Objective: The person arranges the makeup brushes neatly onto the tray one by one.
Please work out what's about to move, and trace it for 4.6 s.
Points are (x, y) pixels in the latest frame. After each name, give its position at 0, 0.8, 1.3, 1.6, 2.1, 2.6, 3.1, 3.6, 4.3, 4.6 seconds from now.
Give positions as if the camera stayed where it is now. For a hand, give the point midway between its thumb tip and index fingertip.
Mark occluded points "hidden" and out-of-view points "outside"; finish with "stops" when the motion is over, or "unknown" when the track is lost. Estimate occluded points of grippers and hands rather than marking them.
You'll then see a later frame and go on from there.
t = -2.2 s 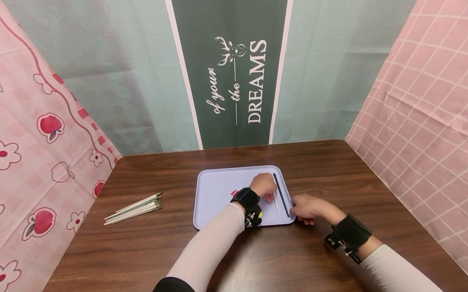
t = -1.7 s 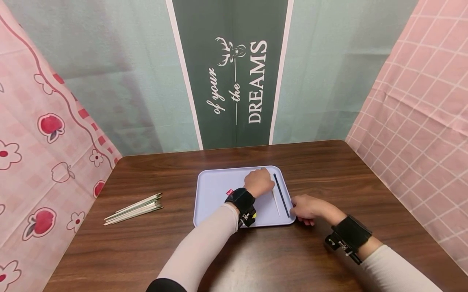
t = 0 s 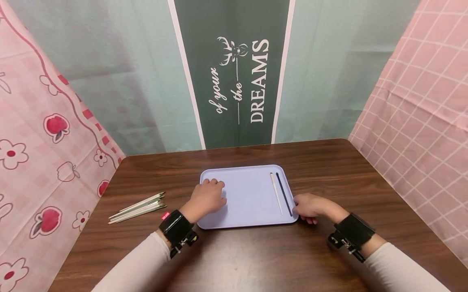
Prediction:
gray-green makeup brush: (146, 212) (146, 212) (146, 212) (146, 212) (146, 212) (147, 213) (148, 212) (148, 212) (152, 216) (161, 208)
left hand: (227, 195) (186, 200) (158, 209) (149, 215) (149, 219) (145, 217) (145, 219) (146, 218) (153, 219) (162, 213)

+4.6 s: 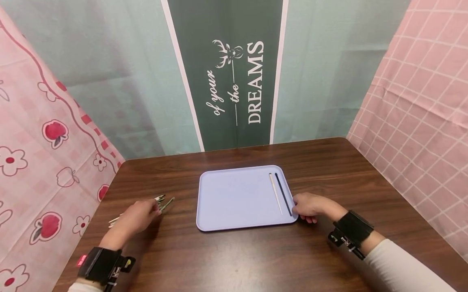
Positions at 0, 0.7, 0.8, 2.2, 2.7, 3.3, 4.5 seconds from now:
gray-green makeup brush: (160, 211) (177, 213) (182, 210) (218, 197) (234, 193) (247, 193) (265, 193)
left hand: (161, 216) (184, 211) (186, 210) (224, 196) (238, 191) (249, 191) (268, 191)

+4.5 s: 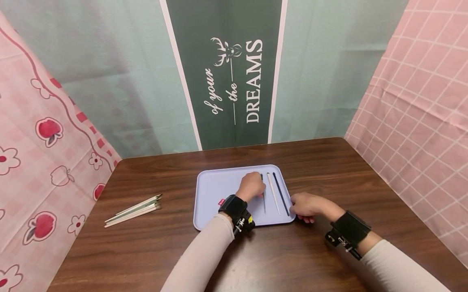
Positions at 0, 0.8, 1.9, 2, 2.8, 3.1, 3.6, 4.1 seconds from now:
left hand: (266, 191) (269, 191) (260, 187) (259, 188) (225, 194) (210, 198) (194, 203) (173, 207)

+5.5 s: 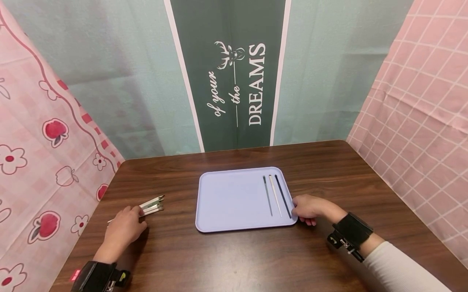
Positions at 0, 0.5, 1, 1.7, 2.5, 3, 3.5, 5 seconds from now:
cream makeup brush: (137, 216) (137, 216) (141, 220) (154, 220) (179, 213) (187, 209) (200, 204) (233, 198)
left hand: (144, 223) (143, 222) (143, 222) (160, 215) (183, 208) (191, 204) (204, 199) (236, 197)

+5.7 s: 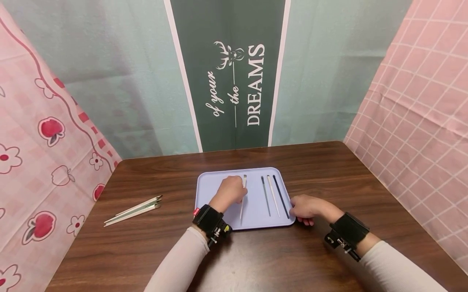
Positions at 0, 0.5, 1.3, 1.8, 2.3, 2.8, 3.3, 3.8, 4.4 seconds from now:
cream makeup brush: (243, 198) (249, 196) (257, 196) stops
left hand: (246, 195) (253, 194) (260, 195) (262, 194) (263, 194) (261, 189) (258, 190) (246, 197) (223, 200)

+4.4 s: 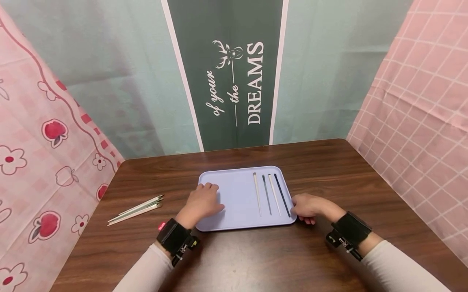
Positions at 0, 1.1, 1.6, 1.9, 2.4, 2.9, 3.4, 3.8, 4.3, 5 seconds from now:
cream makeup brush: (135, 215) (135, 215) (135, 215) (135, 215) (135, 215) (137, 215) (140, 217) (144, 214) (153, 214) (168, 209)
left hand: (224, 199) (163, 210) (149, 216) (146, 219) (144, 220) (140, 219) (142, 218) (147, 215) (157, 212) (170, 207)

